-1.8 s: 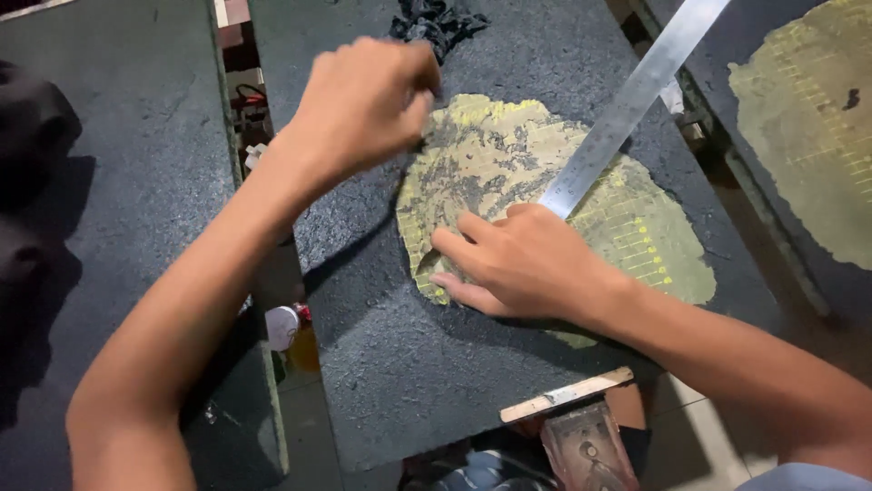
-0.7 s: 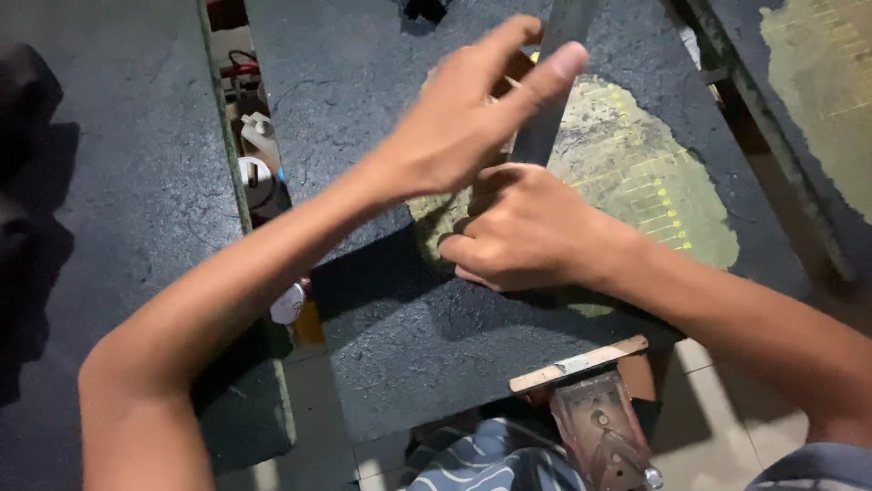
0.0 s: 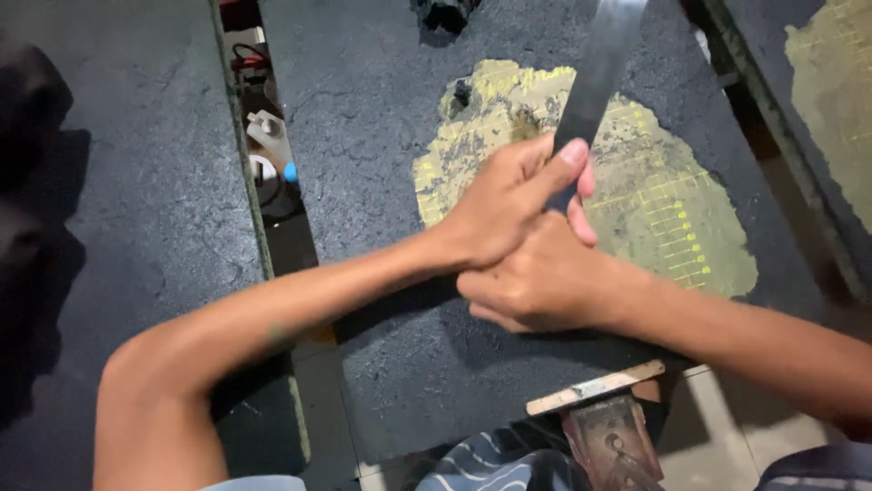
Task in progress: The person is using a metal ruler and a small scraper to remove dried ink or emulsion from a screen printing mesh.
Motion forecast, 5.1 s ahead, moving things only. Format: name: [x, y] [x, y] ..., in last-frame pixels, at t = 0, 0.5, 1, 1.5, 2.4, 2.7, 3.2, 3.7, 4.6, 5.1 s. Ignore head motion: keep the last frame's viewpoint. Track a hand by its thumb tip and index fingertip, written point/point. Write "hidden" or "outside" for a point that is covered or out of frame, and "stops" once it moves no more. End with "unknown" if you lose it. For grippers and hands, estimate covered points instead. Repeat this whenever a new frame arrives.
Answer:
long metal ruler: [586, 104] [589, 119] [572, 130] [583, 117] [627, 150] [610, 152] [661, 143] [630, 161] [709, 181] [680, 179]
left hand: [581, 146]/[591, 194] [538, 91]/[612, 144] [547, 95]/[614, 138] [582, 140]/[614, 144] [603, 194]/[574, 213] [599, 193]/[544, 210] [576, 140]/[621, 162] [561, 121]/[605, 124] [574, 131]/[602, 144] [572, 146]/[601, 156]
right hand: [469, 291]/[482, 287] [474, 251]/[515, 264] [461, 261]/[504, 280] [463, 281]/[509, 258] [516, 274]/[563, 283] [512, 287]/[552, 289] [540, 266]/[586, 270] [522, 289]/[567, 293] [500, 248]/[552, 267] [502, 270]/[549, 279]

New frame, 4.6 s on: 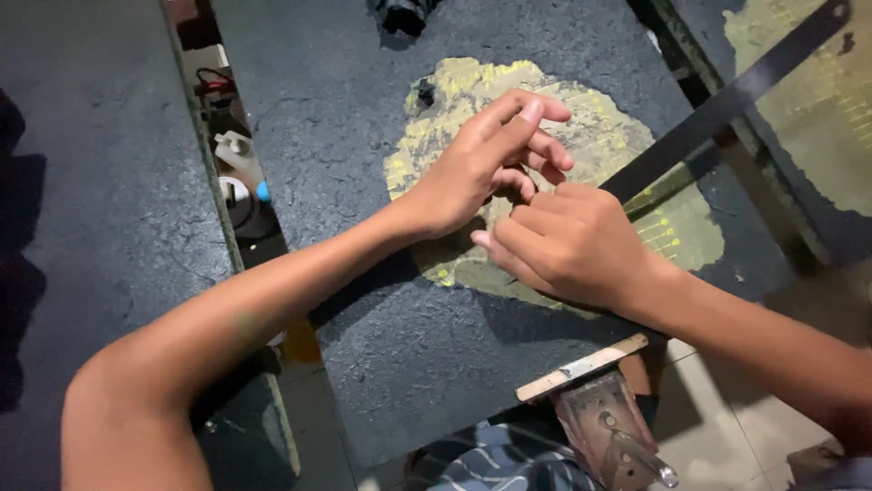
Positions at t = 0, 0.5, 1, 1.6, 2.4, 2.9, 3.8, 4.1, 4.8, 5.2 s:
long metal ruler: [670, 150] [643, 150] [699, 153] [769, 156] [759, 164] [757, 169] [701, 202] [703, 254] [682, 226] [713, 232]
left hand: [539, 110]/[567, 124] [538, 124]/[567, 135] [539, 158]/[559, 144] [499, 296]/[494, 294] [492, 339]/[474, 328] [518, 179]/[474, 195] [470, 97]/[477, 85] unknown
right hand: [479, 235]/[531, 250] [482, 256]/[530, 261] [614, 178]/[648, 225] [601, 141]/[599, 200] [565, 154]/[599, 193] [557, 160]/[599, 188] [570, 282]/[549, 258] [547, 288]/[532, 265] [532, 290]/[526, 281] [553, 297]/[557, 294]

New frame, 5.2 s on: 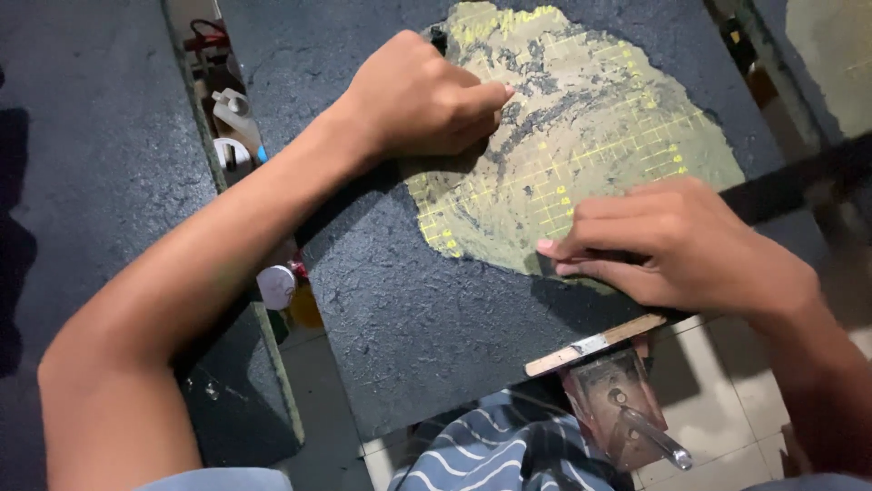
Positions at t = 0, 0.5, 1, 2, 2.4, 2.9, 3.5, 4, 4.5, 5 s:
long metal ruler: [738, 205] [774, 173] [777, 252] [754, 262] [756, 284] [755, 298] [761, 314] [750, 316] [739, 318] [720, 237]
left hand: [500, 101]/[462, 111] [553, 145]/[511, 156] [551, 286]/[537, 260] [526, 225]/[523, 214] [542, 128]/[508, 129] [552, 93]/[516, 85] [538, 92]/[549, 85] [535, 94]/[545, 97] [538, 96]/[542, 97] [530, 82]/[527, 86]
right hand: [556, 271]/[561, 268] [595, 262]/[569, 247] [604, 271]/[614, 241] [595, 271]/[620, 267] [573, 282]/[582, 265] [570, 281]/[578, 258] [565, 283]/[572, 255] [560, 285]/[562, 256] [550, 285]/[552, 253] [543, 262]/[537, 234]

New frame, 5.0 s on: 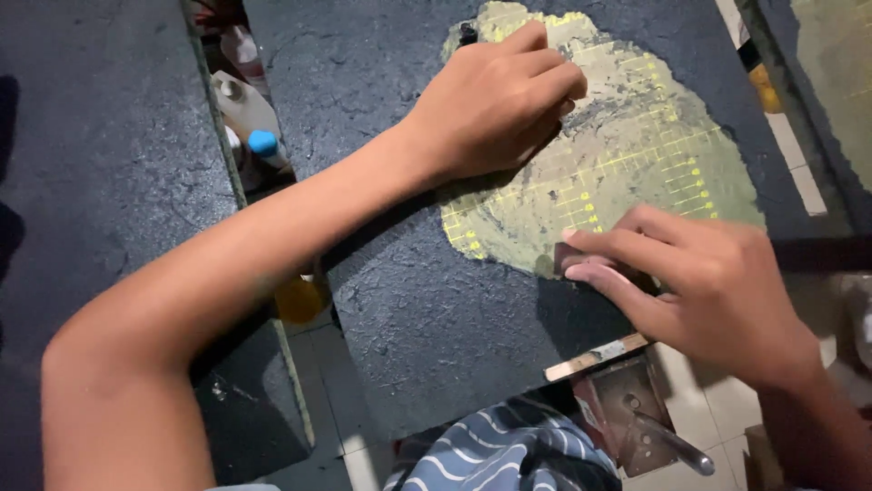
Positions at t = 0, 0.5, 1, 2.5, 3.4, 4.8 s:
long metal ruler: [756, 256] [714, 215] [691, 192] [679, 185] [713, 196] [703, 164]
left hand: [563, 92]/[561, 95] [562, 97]/[559, 90] [556, 101]/[555, 90] [554, 100]/[553, 89] [556, 95]/[580, 78] [559, 110]/[575, 107]
right hand: [572, 272]/[567, 244] [537, 241]/[526, 231] [535, 252]/[520, 242] [516, 258]/[531, 251] [530, 245]/[536, 241] [537, 253]/[538, 244]

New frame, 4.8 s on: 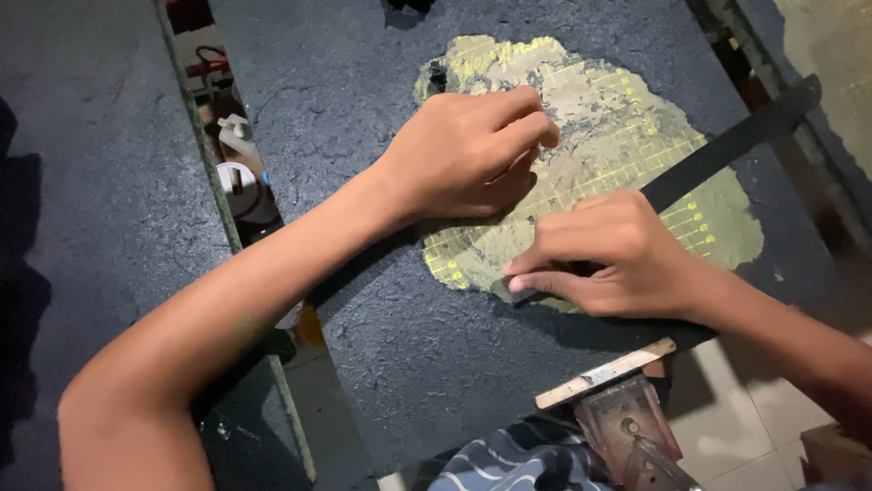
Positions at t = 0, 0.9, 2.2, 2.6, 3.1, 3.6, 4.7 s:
long metal ruler: [665, 191] [656, 190] [675, 208] [684, 224] [707, 240] [742, 241] [782, 351]
left hand: [525, 144]/[538, 141] [525, 143]/[532, 143] [525, 148]/[533, 141] [525, 148]/[533, 141] [532, 151]/[532, 146] [542, 175]/[512, 177] [495, 368]/[467, 351]
right hand: [509, 288]/[512, 278] [510, 296]/[519, 292] [554, 282]/[520, 273] [548, 272]/[533, 281] [545, 290]/[524, 278] [591, 285]/[547, 279] [590, 310]/[580, 289]

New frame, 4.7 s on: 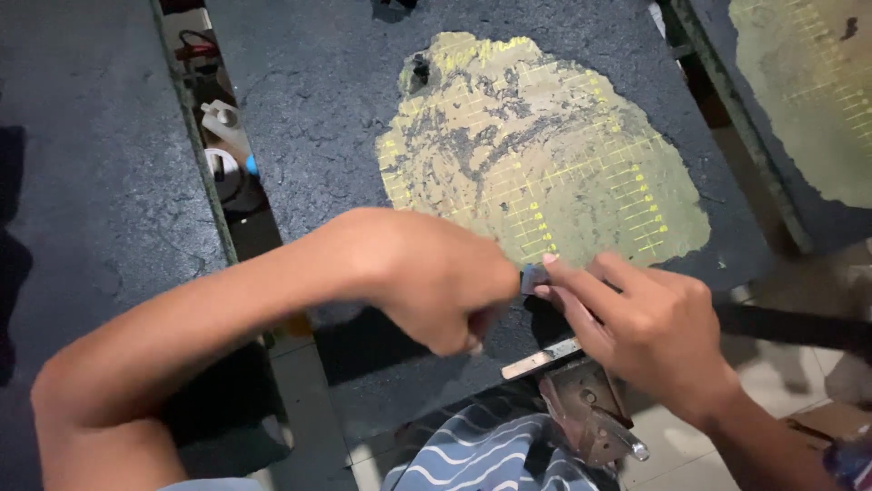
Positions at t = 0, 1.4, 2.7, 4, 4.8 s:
long metal ruler: [715, 318] [758, 325] [657, 157] [677, 182] [686, 181]
ragged clump of black scraps: [395, 3] [395, 3] [395, 3] outside outside
left hand: [467, 335]/[441, 316] [547, 283]/[553, 278] [422, 88]/[439, 85] outside outside
right hand: [555, 285]/[547, 265] [667, 322]/[610, 254] [557, 81]/[546, 43] [548, 108]/[552, 87] [545, 111]/[552, 92]

